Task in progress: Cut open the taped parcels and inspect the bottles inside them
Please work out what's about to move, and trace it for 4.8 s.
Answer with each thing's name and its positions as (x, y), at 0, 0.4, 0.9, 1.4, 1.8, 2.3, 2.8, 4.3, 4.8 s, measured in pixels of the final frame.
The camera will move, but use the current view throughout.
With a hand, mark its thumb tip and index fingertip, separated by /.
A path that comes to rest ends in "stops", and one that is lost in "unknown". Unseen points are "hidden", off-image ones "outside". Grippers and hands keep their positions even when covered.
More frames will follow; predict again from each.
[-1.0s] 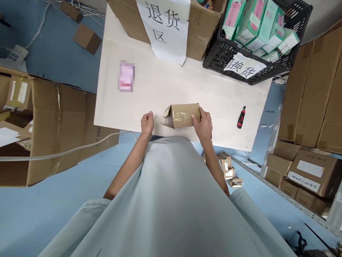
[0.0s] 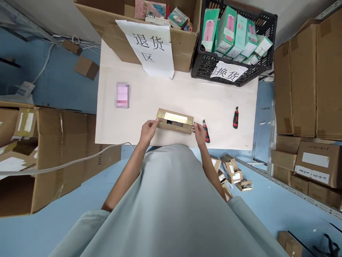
left hand: (158, 117)/(157, 124) (160, 130)/(157, 127) (162, 132)/(155, 115) (171, 132)/(174, 133) (156, 129)/(159, 124) (160, 128)/(162, 120) (172, 128)/(176, 117) (171, 129)/(174, 124) (169, 126)/(170, 124)
right hand: (194, 124)/(192, 123) (189, 122)/(188, 118) (192, 113)/(195, 112) (180, 130)/(178, 131) (191, 135)/(193, 131) (188, 134)/(188, 127) (183, 124)/(180, 125) unknown

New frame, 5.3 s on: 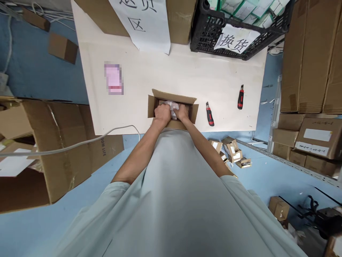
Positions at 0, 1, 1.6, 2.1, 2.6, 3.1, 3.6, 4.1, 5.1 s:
small open-flapped cardboard box: (173, 109) (173, 109) (173, 109) (156, 89) (151, 75) stops
flat orange pack with rainbow picture: (172, 109) (213, 109) (208, 112) (208, 112) (203, 108) (209, 112) (212, 107) (208, 112) (208, 112)
translucent white wrapping: (173, 109) (216, 117) (203, 117) (203, 117) (203, 117) (204, 125) (221, 111) (202, 104) (153, 69)
left hand: (168, 110)/(168, 110) (214, 114)/(220, 112) (158, 104)/(146, 90) (133, 96)/(132, 94) (134, 87)/(134, 79) (185, 110)/(190, 107) (209, 119)/(217, 96) (200, 94)/(201, 96) (141, 71)/(142, 71)
right hand: (175, 108)/(175, 108) (215, 114)/(213, 115) (196, 116)/(198, 114) (182, 93)/(184, 101) (193, 106)/(196, 104) (215, 126)/(218, 127) (224, 107)/(220, 110) (212, 91)/(222, 70) (155, 72)/(154, 71)

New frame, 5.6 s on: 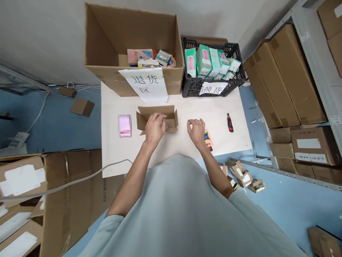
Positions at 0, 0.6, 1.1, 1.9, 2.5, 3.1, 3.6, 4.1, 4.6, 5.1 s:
flat orange pack with rainbow picture: (207, 138) (205, 138) (204, 133) (187, 122) (179, 116) (180, 123) (186, 113) (192, 113) (189, 111) (176, 114)
left hand: (163, 120)/(168, 118) (195, 135)/(198, 134) (193, 131)/(195, 123) (182, 126)/(179, 124) (182, 132)/(183, 127) (172, 129)/(170, 122) (186, 124)/(185, 119) (170, 111)/(170, 110) (182, 118)/(177, 113) (169, 116)/(158, 117)
right hand: (188, 123)/(186, 122) (209, 141)/(209, 141) (204, 130)/(203, 131) (194, 124)/(198, 113) (178, 122)/(180, 126) (184, 122)/(185, 120) (181, 122)/(183, 116) (200, 116)/(193, 115) (197, 116)/(195, 112) (187, 114)/(187, 112)

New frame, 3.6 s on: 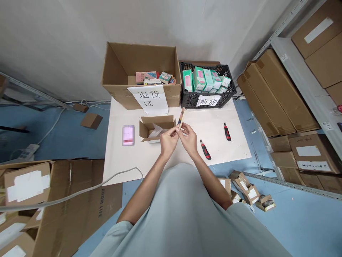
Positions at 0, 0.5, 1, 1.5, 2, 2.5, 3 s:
flat orange pack with rainbow picture: (181, 119) (188, 118) (184, 116) (170, 118) (169, 122) (168, 128) (166, 139)
left hand: (182, 129)/(181, 125) (167, 118)/(168, 118) (177, 123)/(173, 120) (166, 122)/(156, 123) (164, 124)/(163, 123) (161, 123)/(162, 133) (164, 140)/(163, 137)
right hand: (177, 128)/(179, 123) (193, 122)/(189, 122) (190, 121)/(190, 119) (181, 120)/(182, 119) (180, 125)/(178, 124) (181, 123)/(185, 135) (174, 142)/(174, 137)

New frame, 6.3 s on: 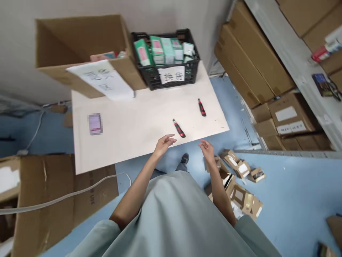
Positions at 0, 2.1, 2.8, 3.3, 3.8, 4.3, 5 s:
wide taped parcel with two white labels: hidden outside outside (101, 140) (119, 135) stops
left hand: (174, 141)/(175, 136) outside outside (86, 161)/(93, 166) (67, 162)/(78, 163) outside outside
right hand: (200, 144)/(199, 141) outside outside (92, 119)/(96, 118) (78, 125)/(80, 123) outside outside/(9, 244)

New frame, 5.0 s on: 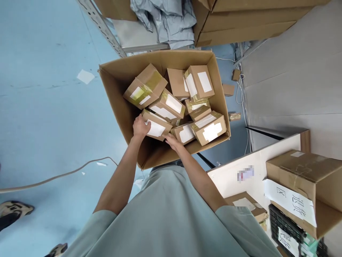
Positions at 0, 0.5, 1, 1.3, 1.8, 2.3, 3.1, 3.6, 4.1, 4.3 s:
oblong yellow-taped parcel: (156, 126) (155, 126) (155, 120) (170, 124) (250, 181) (249, 209) stops
squarish taped parcel with large white label: (209, 128) (209, 128) (209, 128) (209, 128) (209, 128) (209, 128) (209, 128) (208, 129) (224, 138) (246, 163)
left hand: (150, 122)/(140, 114) (150, 121)/(143, 114) (148, 119)/(136, 113) (152, 123)/(147, 118) (240, 190)/(235, 181) (241, 230)/(239, 220) (203, 146)/(201, 141) (199, 137)/(195, 133) (207, 146)/(205, 147) (228, 169)/(223, 167)

